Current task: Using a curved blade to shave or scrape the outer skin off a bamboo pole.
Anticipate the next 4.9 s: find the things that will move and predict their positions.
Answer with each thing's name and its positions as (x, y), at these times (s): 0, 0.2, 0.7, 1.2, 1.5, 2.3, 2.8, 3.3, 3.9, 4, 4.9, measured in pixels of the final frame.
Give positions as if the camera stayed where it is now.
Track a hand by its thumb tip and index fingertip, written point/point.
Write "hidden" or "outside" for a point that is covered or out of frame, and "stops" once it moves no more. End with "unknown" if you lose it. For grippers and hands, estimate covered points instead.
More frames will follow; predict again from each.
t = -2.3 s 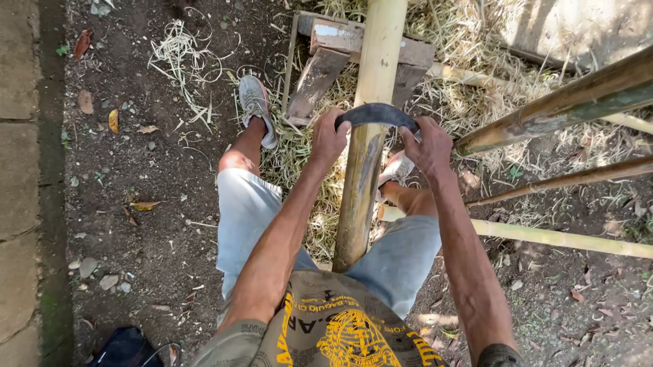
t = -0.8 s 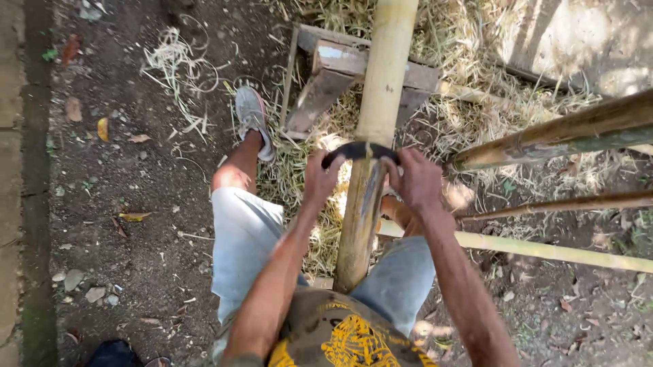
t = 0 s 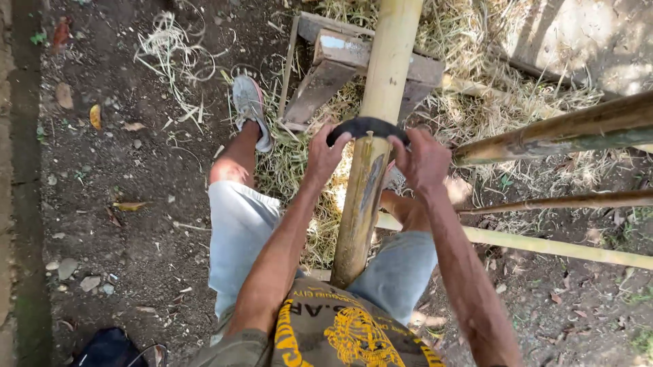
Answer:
curved dark sickle blade: (371, 125) (356, 174) (371, 168) (384, 134) (367, 191) (378, 178) (373, 173) (364, 222) (381, 174) (373, 196) (376, 227)
left hand: (347, 134)/(339, 140) (335, 182)/(329, 188) (342, 175)/(340, 175) (360, 138)/(354, 141) (345, 195)/(341, 197) (356, 180)/(352, 184) (351, 178)/(344, 179) (345, 227)/(340, 227) (357, 178)/(350, 182) (351, 197)/(344, 204) (352, 230)/(346, 232)
right hand: (393, 137)/(405, 141) (377, 184)/(389, 188) (394, 180)/(404, 183) (393, 141)/(411, 144) (378, 202)/(395, 205) (389, 188)/(400, 190) (383, 184)/(395, 184) (375, 231)/(386, 230) (387, 186)/(401, 175) (382, 206)/(395, 198) (381, 233)/(394, 227)

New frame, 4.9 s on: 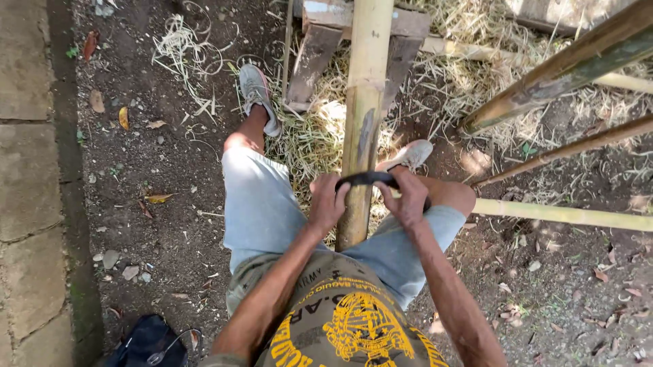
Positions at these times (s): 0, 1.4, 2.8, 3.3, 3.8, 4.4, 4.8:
curved dark sickle blade: (371, 177) (390, 151) (379, 178) (377, 130) (375, 105) (374, 178) (375, 161)
left hand: (347, 184)/(343, 189) (366, 158)/(360, 156) (355, 183)/(350, 172) (353, 139)/(349, 141) (350, 107)/(348, 108) (344, 181)/(343, 180) (351, 166)/(347, 165)
right hand: (375, 181)/(388, 174) (390, 157)/(403, 152) (383, 183)/(397, 175) (379, 137)/(395, 128) (390, 107)/(396, 99) (389, 177)/(395, 174) (391, 165)/(397, 159)

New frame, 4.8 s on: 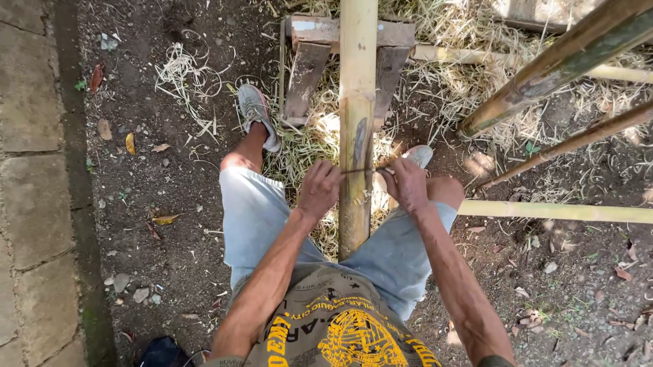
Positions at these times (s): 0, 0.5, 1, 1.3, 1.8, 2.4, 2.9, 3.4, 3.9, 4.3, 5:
curved dark sickle blade: (365, 169) (369, 86) (370, 142) (373, 189) (377, 167) (376, 157) (383, 102) (365, 158) (371, 171) (380, 111) (414, 84)
thick pale shaved bamboo pole: (357, 87) (357, 87) (357, 87) (357, 87) (357, 87) (357, 87) (357, 87) (357, 87) (357, 87) (357, 87) (345, 80)
left hand: (342, 175)/(338, 174) (345, 84)/(340, 83) (346, 139)/(344, 137) (339, 195)/(345, 191) (363, 169)/(356, 167) (356, 159)/(355, 159) (363, 100)/(359, 105) (359, 168)/(360, 152) (337, 174)/(339, 172) (326, 141)/(308, 128) (362, 148)/(334, 138)
right hand: (381, 172)/(386, 166) (392, 86)/(394, 85) (388, 143)/(388, 141) (390, 190)/(392, 187) (385, 171)/(388, 166) (386, 160)/(396, 159) (391, 102)/(402, 111) (364, 161)/(370, 159) (379, 181)/(377, 158) (405, 135)/(402, 148) (416, 116)/(406, 130)

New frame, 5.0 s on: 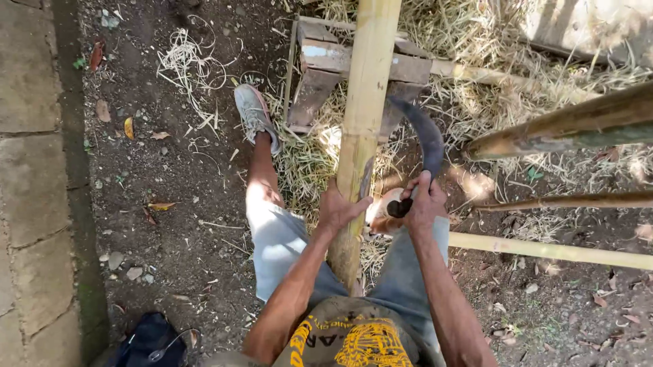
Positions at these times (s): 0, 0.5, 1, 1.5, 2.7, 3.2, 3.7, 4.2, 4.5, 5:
curved dark sickle blade: (430, 141) (431, 168) (424, 163) (398, 140) (366, 114) (350, 184) (356, 130) (353, 117) (345, 166) (361, 136)
left hand: (370, 198)/(344, 179) (366, 157)/(330, 140) (369, 132)/(341, 136) (333, 134)/(342, 141) (337, 105)/(332, 90) (329, 184)/(326, 184) (333, 185)/(321, 169) (327, 128)/(326, 130) (321, 173)/(318, 170) (328, 145)/(325, 137)
right hand: (426, 173)/(415, 183) (424, 203)/(411, 211) (414, 202)/(403, 209) (396, 175)/(390, 182) (384, 130)/(391, 144) (368, 187)/(373, 180) (377, 141)/(382, 135) (367, 129)/(384, 130) (359, 176)/(376, 176) (374, 148)/(389, 148)

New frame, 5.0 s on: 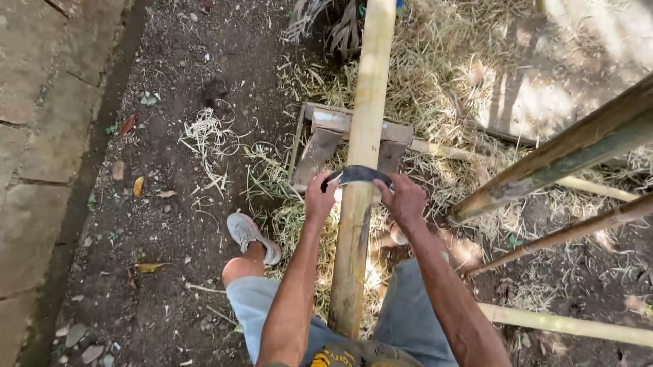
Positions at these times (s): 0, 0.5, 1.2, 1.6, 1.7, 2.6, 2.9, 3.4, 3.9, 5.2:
curved dark sickle blade: (363, 173) (349, 244) (363, 193) (356, 254) (358, 248) (360, 217) (358, 252) (361, 182) (350, 223) (353, 195)
left hand: (335, 181)/(332, 175) (323, 254)/(322, 247) (337, 205)/(335, 199) (331, 260)/(324, 252) (331, 260)/(328, 249) (334, 224)/(333, 221) (332, 261)/(328, 258) (338, 188)/(337, 186) (329, 228)/(325, 221) (362, 251)/(333, 234)
right hand: (376, 183)/(388, 184) (366, 254)/(379, 253) (379, 200)/(389, 200) (374, 261)/(384, 257) (377, 258)/(386, 253) (378, 227)/(388, 225) (376, 263)/(385, 260) (381, 193)/(391, 199) (369, 237)/(380, 237) (371, 207)/(374, 199)

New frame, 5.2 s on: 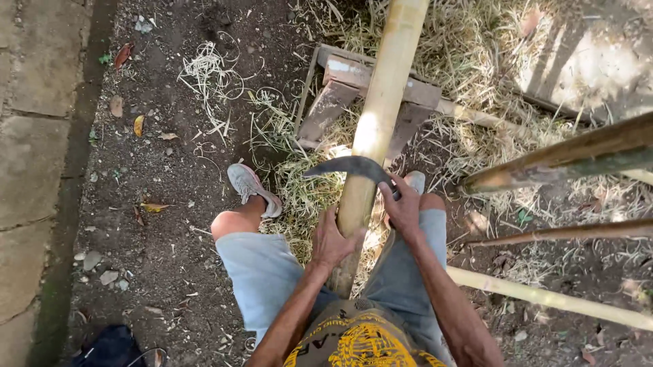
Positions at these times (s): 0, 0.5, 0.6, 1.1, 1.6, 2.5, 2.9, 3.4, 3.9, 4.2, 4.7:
curved dark sickle blade: (365, 167) (369, 166) (370, 169) (385, 114) (366, 155) (375, 123) (379, 117) (363, 183) (373, 151) (374, 127) (354, 218)
thick pale shaved bamboo pole: (372, 138) (373, 124) stops
left hand: (364, 231)/(337, 207) (344, 166)/(340, 164) (345, 164)/(342, 162) (354, 117)/(352, 107) (334, 158)/(332, 152) (344, 125)/(340, 121) (352, 113)/(344, 101) (336, 183)/(332, 175) (345, 151)/(341, 153) (348, 127)/(341, 122) (326, 220)/(322, 214)
right hand: (382, 185)/(387, 174) (385, 183)/(390, 188) (387, 183)/(392, 189) (398, 129)/(415, 136) (382, 166)/(397, 166) (390, 135)/(402, 136) (393, 127)/(408, 130) (377, 195)/(391, 194) (389, 166)/(399, 174) (392, 142)/(400, 150) (371, 231)/(381, 229)

